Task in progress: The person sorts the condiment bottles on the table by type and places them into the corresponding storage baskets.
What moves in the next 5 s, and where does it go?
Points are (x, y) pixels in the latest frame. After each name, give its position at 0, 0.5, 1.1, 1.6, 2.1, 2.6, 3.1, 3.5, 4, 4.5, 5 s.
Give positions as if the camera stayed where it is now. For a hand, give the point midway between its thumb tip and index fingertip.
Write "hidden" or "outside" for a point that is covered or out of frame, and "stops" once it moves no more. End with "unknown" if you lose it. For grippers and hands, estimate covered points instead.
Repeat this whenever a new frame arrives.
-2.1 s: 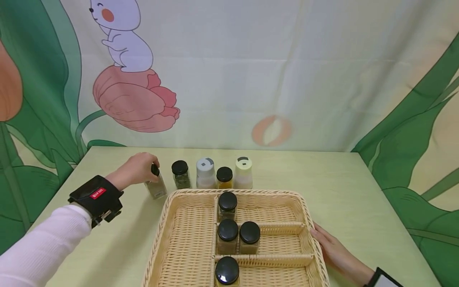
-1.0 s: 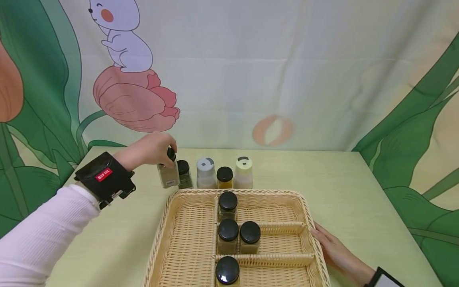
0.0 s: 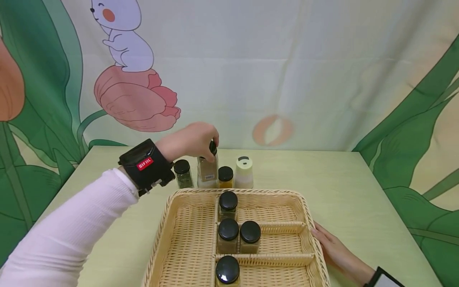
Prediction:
black-lidded jar of brown spice: (208, 165) (232, 168) (256, 176) (268, 190) (278, 205) (279, 220) (280, 234) (278, 238) (275, 242) (271, 244) (270, 245)
left hand: (212, 153) (233, 156) (254, 163) (269, 174) (277, 188) (277, 203) (280, 215) (275, 218) (274, 223) (274, 226) (271, 229)

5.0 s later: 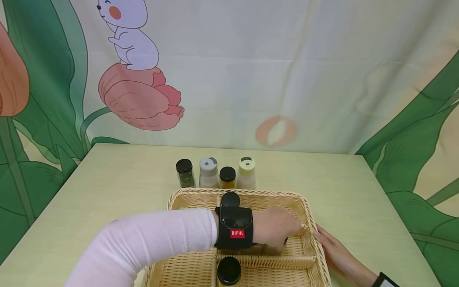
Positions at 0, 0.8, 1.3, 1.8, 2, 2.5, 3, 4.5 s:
left hand: (273, 230) (272, 230) (271, 229) (275, 228) (275, 223) (268, 199) (250, 176) (206, 154)

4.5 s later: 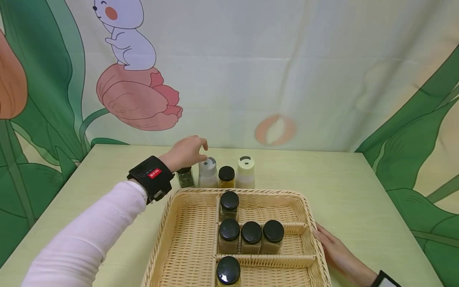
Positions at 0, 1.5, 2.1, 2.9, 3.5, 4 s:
black-lidded jar of green herbs: (186, 177) (186, 175) (186, 174) (183, 174) (180, 166) (178, 157)
left hand: (205, 154) (189, 163) (190, 165) (187, 164) (185, 155) (184, 148)

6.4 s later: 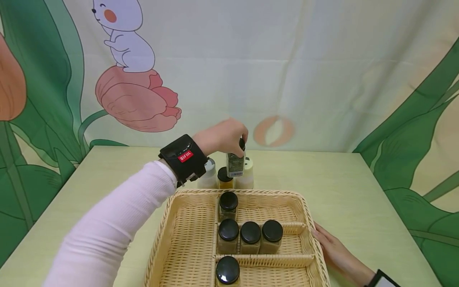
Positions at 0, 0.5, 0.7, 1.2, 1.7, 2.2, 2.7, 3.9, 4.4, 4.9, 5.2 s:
black-lidded jar of green herbs: hidden (251, 175) (255, 180) (257, 192) (255, 199) (250, 204) (251, 207) (246, 211) stops

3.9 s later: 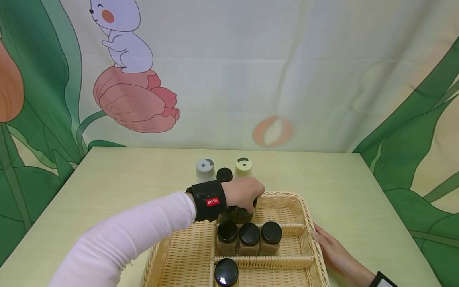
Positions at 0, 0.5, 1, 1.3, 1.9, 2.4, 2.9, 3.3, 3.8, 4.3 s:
left hand: (246, 200) (246, 200) (247, 201) (247, 198) (238, 179) (228, 169) (218, 165) (212, 164) (210, 165) (210, 167)

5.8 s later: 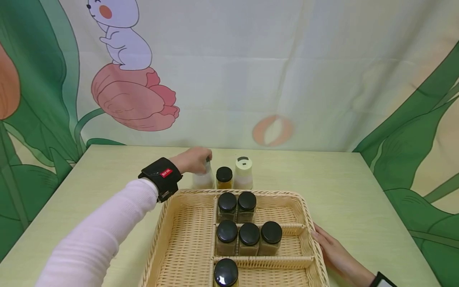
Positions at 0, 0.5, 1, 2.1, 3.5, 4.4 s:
white shaker with grey lid: (203, 175) (199, 172) (198, 168) (203, 183) (201, 199) (200, 211)
left hand: (205, 163) (203, 157) (202, 154) (203, 163) (201, 184) (201, 192)

